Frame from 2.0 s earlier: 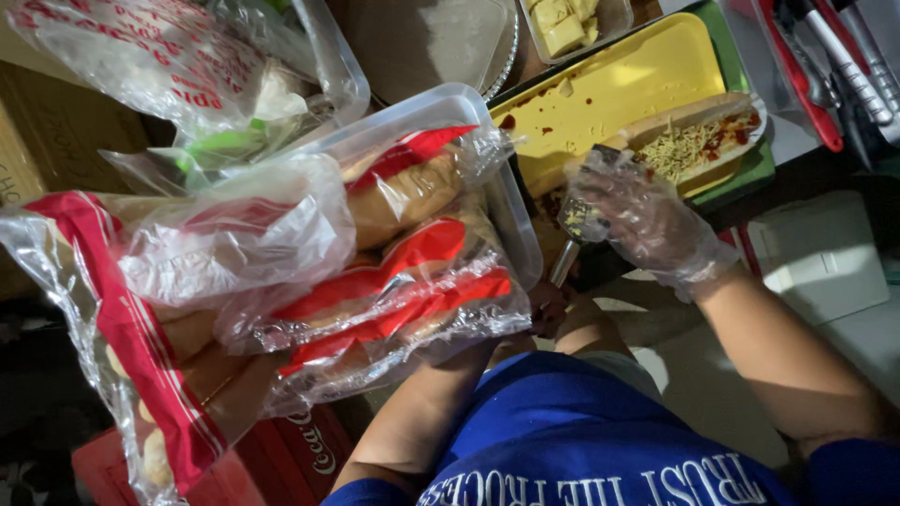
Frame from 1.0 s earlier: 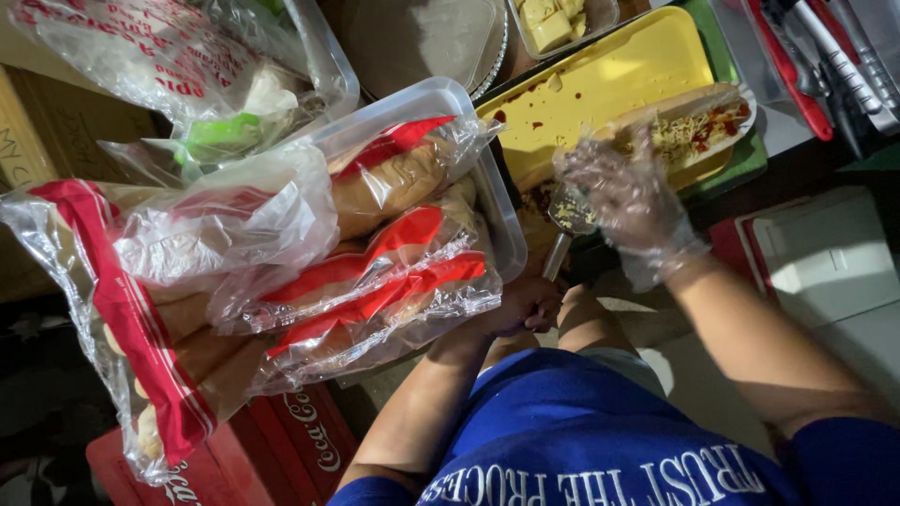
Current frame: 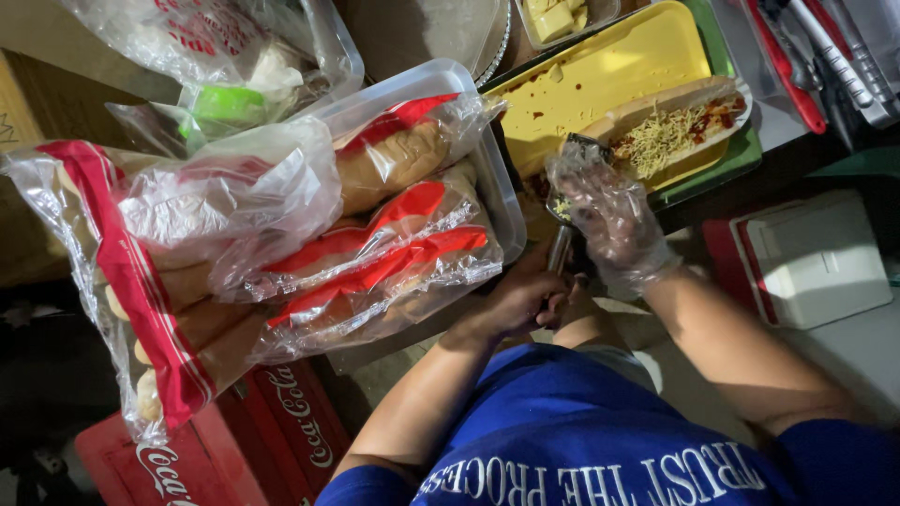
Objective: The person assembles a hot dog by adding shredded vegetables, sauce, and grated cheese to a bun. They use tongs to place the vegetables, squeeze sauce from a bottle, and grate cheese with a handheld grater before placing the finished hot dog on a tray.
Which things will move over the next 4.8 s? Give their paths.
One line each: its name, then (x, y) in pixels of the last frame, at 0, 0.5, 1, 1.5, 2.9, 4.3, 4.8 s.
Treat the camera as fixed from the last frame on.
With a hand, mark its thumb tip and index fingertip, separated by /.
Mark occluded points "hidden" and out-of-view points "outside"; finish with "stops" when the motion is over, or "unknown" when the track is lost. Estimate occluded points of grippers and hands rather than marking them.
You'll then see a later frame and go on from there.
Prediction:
handheld metal grater: (568, 204) (572, 201) (584, 184) (579, 200) (587, 190) (593, 186) (588, 179)
left hand: (566, 288)/(573, 257) (566, 290)/(573, 261) (574, 277)/(585, 247) (573, 286)/(584, 255) (577, 282)/(587, 252) (585, 279)/(590, 252) (577, 266)/(579, 241)
right hand: (586, 198)/(569, 174) (587, 197)/(563, 168) (615, 185)/(610, 136) (598, 200)/(580, 161) (601, 209)/(578, 177) (590, 201)/(568, 162) (613, 185)/(580, 156)

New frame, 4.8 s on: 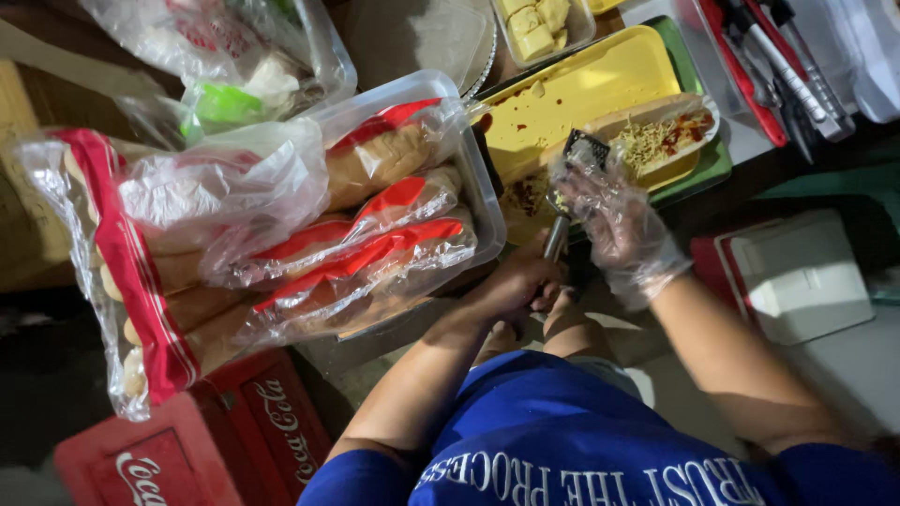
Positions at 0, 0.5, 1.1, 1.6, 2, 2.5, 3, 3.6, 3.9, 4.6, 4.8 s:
handheld metal grater: (571, 190) (577, 187) (648, 144) (667, 115) (610, 160) (575, 200) (562, 192) (561, 192) (564, 190) (557, 191) (558, 186)
chunk of yellow cheese: (553, 13) (553, 13) (553, 13) (553, 13) (553, 13) (553, 13) (553, 13) (553, 13) (553, 10) outside (561, 10)
left hand: (561, 273)/(563, 249) (557, 255)/(568, 236) (619, 200)/(601, 209) (628, 160)/(639, 157) (569, 225)/(581, 211) (555, 279)/(567, 256) (553, 277)/(561, 256) (563, 284)/(566, 258) (565, 281)/(567, 255) (551, 281)/(558, 256) (551, 278)/(557, 254)
right hand: (592, 193)/(561, 166) (613, 171)/(592, 149) (695, 144)/(674, 110) (712, 118)/(690, 97) (653, 169)/(644, 124) (598, 223)/(579, 183) (580, 71)/(557, 48) (558, 31)/(550, 3) (553, 37)/(538, 10) (558, 31)/outside (571, 29)/outside

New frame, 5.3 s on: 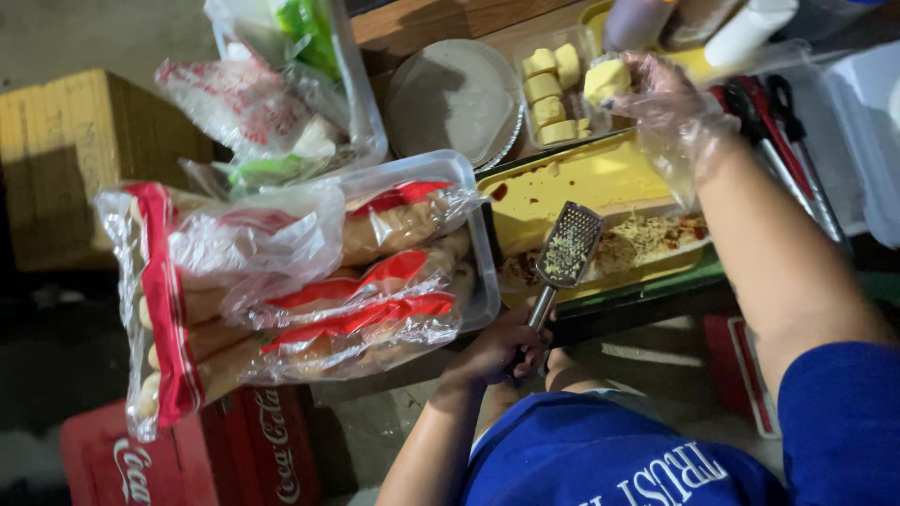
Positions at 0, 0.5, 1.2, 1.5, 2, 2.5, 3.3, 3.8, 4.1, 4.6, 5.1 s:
handheld metal grater: (564, 256) (599, 242) (697, 257) (700, 265) (721, 248) (723, 233) (679, 231) (652, 239) (667, 232) (644, 233) (611, 247)
chunk of yellow cheese: (606, 82) (865, 189) hidden hidden hidden hidden hidden hidden hidden hidden hidden
left hand: (540, 337)/(554, 315) (571, 325)/(583, 302) (686, 328)/(659, 290) (688, 331)/(668, 291) (696, 326)/(684, 282) (696, 317)/(687, 289) (662, 321)/(641, 286) (656, 314)/(630, 284) (657, 315)/(636, 281) (641, 314)/(626, 287) (617, 326)/(603, 312)
right hand: (615, 90)/(603, 56) (802, 200)/(818, 165) (727, 214)/(735, 213) (745, 208)/(756, 208) (777, 184)/(777, 193) (775, 183)/(767, 192) (719, 195)/(713, 190) (681, 194)/(685, 201) (684, 193)/(684, 197) (685, 196)/(675, 199) (651, 203)/(645, 208)

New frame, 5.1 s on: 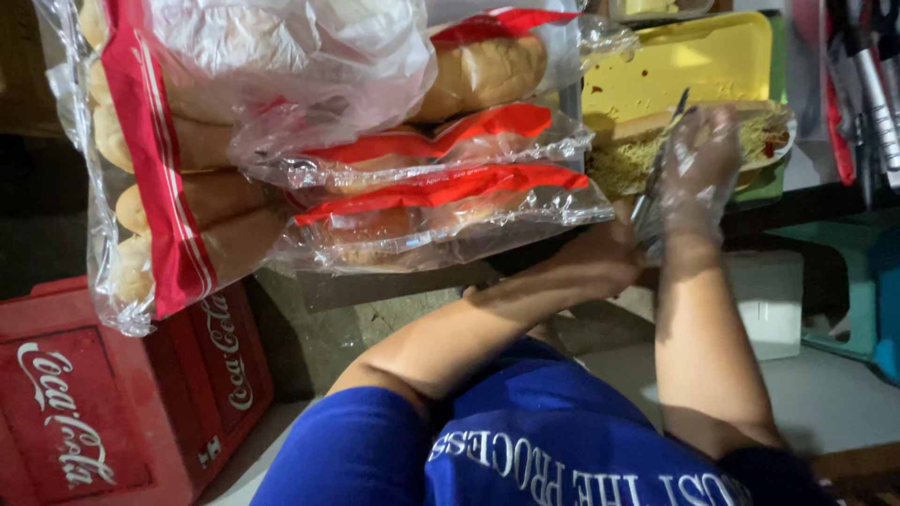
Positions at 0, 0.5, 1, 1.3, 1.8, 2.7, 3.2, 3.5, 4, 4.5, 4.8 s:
handheld metal grater: (660, 162) (604, 167) (578, 177) (570, 183) (626, 182) (716, 153) (750, 159) (776, 155) (788, 151) (709, 170) (666, 166)
left hand: (649, 248)/(632, 234) (595, 257)/(585, 234) (575, 270)/(562, 229) (569, 271)/(562, 231) (612, 276)/(597, 246) (693, 244)/(677, 206) (723, 243)/(698, 206) (739, 251)/(711, 206) (736, 253)/(723, 213) (678, 260)/(656, 231) (651, 256)/(632, 231)
right hand: (701, 119)/(693, 124) (619, 133)/(628, 130) (591, 132)/(594, 132) (589, 132)/(596, 131) (637, 130)/(642, 134) (766, 102)/(751, 121) (796, 114)/(787, 115) (821, 111)/(811, 113) (827, 125)/(826, 122) (754, 125)/(738, 135) (713, 111)/(711, 119)

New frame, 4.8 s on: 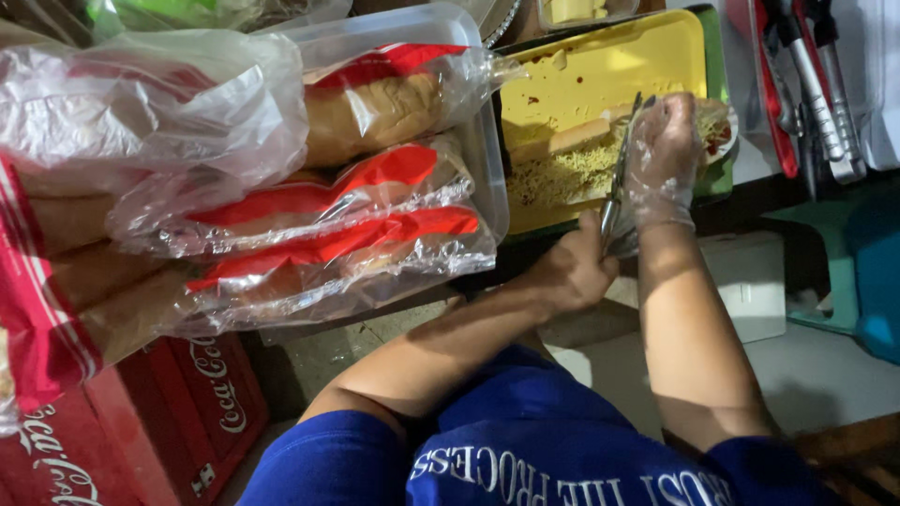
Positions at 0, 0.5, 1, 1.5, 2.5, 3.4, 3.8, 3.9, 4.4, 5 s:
handheld metal grater: (620, 166) (615, 165) (610, 163) (619, 163) (629, 157) (608, 99) (573, 102) (562, 103) outside (863, 14)
chunk of yellow cheese: hidden hidden (658, 127) (663, 132) (695, 143) (734, 49) outside outside outside outside
left hand: (613, 258)/(594, 233) (601, 257)/(607, 224) (595, 251)/(602, 229) (596, 252)/(601, 235) (566, 251)/(560, 213) (549, 210)/(565, 192) (526, 213)/(542, 197) (515, 209)/(534, 197) (709, 174)/(710, 126) (498, 265)/(493, 232)
right hand: (664, 106)/(662, 114) (674, 99)/(654, 108) (619, 115)/(639, 117) (639, 117)/(653, 113) (691, 115)/(692, 110) (730, 10)/(679, 10) outside outside (774, 74)/(755, 78) (820, 81)/(844, 65)

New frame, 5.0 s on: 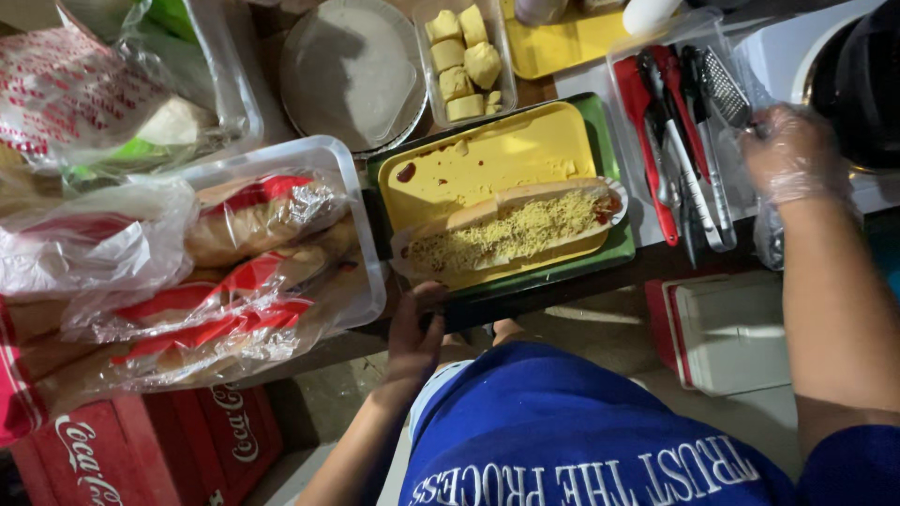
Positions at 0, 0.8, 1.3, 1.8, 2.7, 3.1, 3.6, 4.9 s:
long hot dog in paper liner: (508, 231) (516, 229) (519, 227) (505, 228) (502, 223) (498, 219) (504, 208) (542, 216)
left hand: (443, 317)/(437, 287) (434, 260)/(431, 214) (440, 262)/(425, 222) (452, 297)/(409, 255) (416, 298)/(421, 270) (423, 278)/(431, 244) (451, 246)/(438, 218) (473, 224)/(502, 176)
right hand: (733, 142)/(757, 126) (611, 239)/(575, 170) (608, 212)/(570, 145) (607, 187)/(547, 134) (593, 180)/(552, 136) (593, 184)/(557, 137) (602, 194)/(565, 143) (646, 272)/(650, 196)

